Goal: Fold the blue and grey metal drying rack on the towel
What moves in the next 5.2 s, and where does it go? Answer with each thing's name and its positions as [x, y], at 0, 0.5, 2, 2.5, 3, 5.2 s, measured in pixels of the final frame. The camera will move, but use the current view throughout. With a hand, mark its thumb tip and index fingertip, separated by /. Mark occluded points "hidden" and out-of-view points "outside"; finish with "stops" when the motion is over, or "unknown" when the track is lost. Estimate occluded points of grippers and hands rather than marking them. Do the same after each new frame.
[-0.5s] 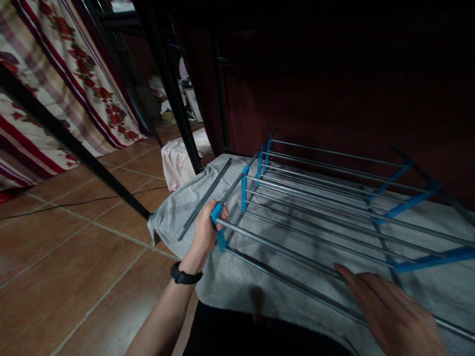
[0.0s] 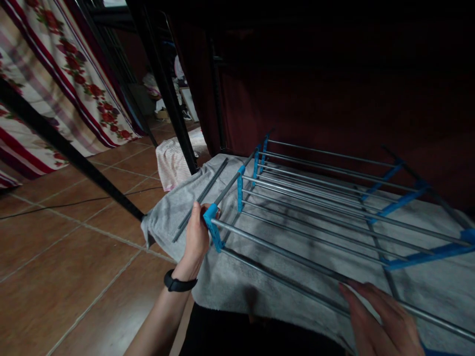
blue and grey metal rack: [315, 218] [314, 216] [310, 213] [309, 208] [305, 208] [301, 210]
left hand: [197, 203]/[214, 211] [185, 233]/[184, 227] [204, 235]/[202, 237] [218, 219]/[218, 213] [239, 211]/[241, 209] unknown
right hand: [354, 315]/[339, 293] [322, 309]/[310, 290] [313, 254]/[303, 242] [285, 230]/[282, 228] [287, 232]/[282, 229] [280, 225]/[275, 223]

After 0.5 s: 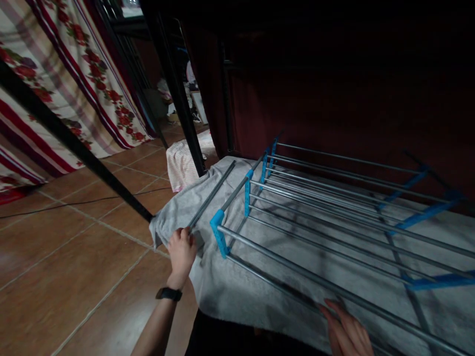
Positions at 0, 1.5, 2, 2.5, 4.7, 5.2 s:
blue and grey metal rack: [327, 225] [322, 221] [320, 216] [316, 215] [311, 218] [319, 214]
left hand: [192, 236]/[191, 230] [210, 239]/[208, 241] [225, 223]/[225, 217] [245, 216]/[248, 214] unknown
right hand: [336, 330]/[321, 308] [325, 267]/[314, 253] [294, 238]/[290, 235] [295, 240]/[290, 236] [289, 233]/[283, 230] [287, 233]/[280, 228]

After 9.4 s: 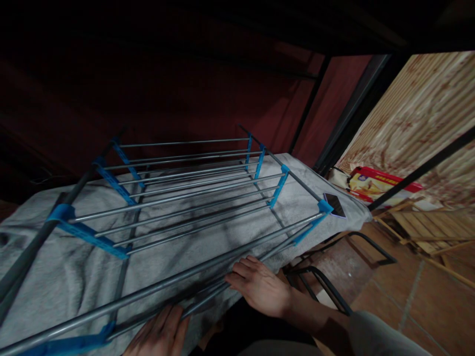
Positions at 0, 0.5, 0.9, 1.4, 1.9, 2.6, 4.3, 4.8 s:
blue and grey metal rack: [204, 210] [204, 210] [204, 210] [204, 210] [206, 214] [197, 220] [188, 221] [193, 221]
grey metal rod: [215, 293] [215, 293] [215, 293] [238, 276] [236, 272] [228, 273] [216, 270] [218, 269]
right hand: [231, 288]/[231, 285] [231, 290]/[230, 285] [232, 291]/[230, 284] [227, 290]/[198, 295] [230, 281]/[198, 285] [185, 310]/[164, 303] [143, 320]/[140, 330] unknown

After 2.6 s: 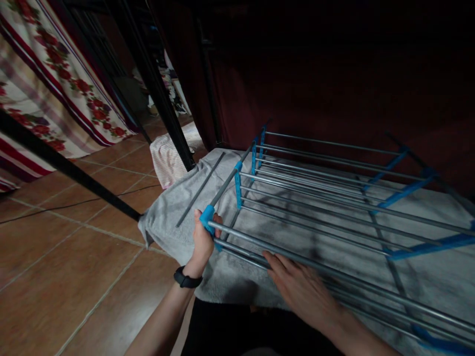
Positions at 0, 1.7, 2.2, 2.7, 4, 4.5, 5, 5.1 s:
blue and grey metal rack: [312, 213] [304, 209] [307, 212] [309, 211] [320, 213] [325, 214] stops
grey metal rod: [315, 265] [315, 265] [315, 265] [315, 265] [315, 265] [330, 262] stops
grey metal rod: [308, 278] [299, 266] [301, 267] [305, 269] [326, 274] stops
left hand: [196, 209]/[215, 229] [205, 206]/[219, 227] [207, 207]/[224, 228] [208, 206]/[225, 227] [195, 206]/[220, 216] [204, 203]/[222, 215] [207, 202]/[220, 221] [208, 202]/[220, 222]
right hand: [274, 274]/[262, 255] [251, 254]/[245, 258] unknown

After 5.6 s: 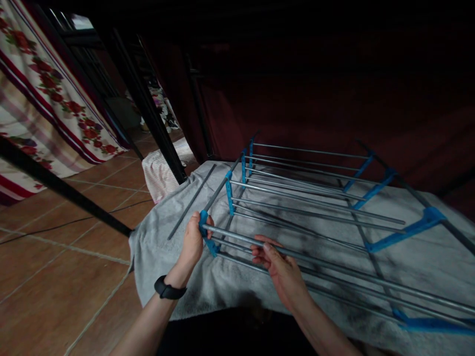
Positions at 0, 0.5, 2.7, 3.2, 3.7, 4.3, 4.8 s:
blue and grey metal rack: [303, 216] [305, 210] [296, 208] [297, 207] [297, 206] [300, 203] [300, 202]
grey metal rod: [308, 259] [314, 262] [298, 261] [298, 261] [298, 261] hidden hidden
right hand: [266, 245]/[257, 240] [266, 244]/[257, 239] [463, 239]/[447, 234] [428, 238]/[417, 226] [419, 213]/[409, 214] [384, 197]/[381, 193] [373, 189]/[364, 185]

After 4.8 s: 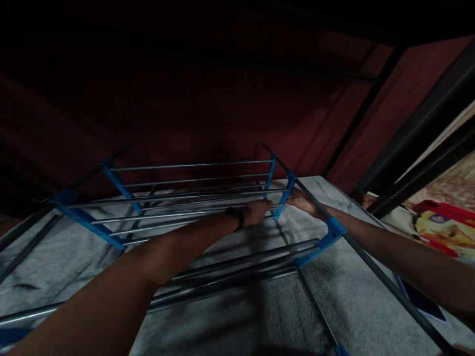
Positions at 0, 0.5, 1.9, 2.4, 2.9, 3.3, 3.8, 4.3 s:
left hand: [262, 211]/[270, 209] [273, 207]/[278, 206] [284, 201]/[284, 203] [282, 201]/[284, 202] [273, 211]/[282, 206] [274, 191]/[283, 189] [276, 188]/[287, 185] [274, 191]/[286, 184]

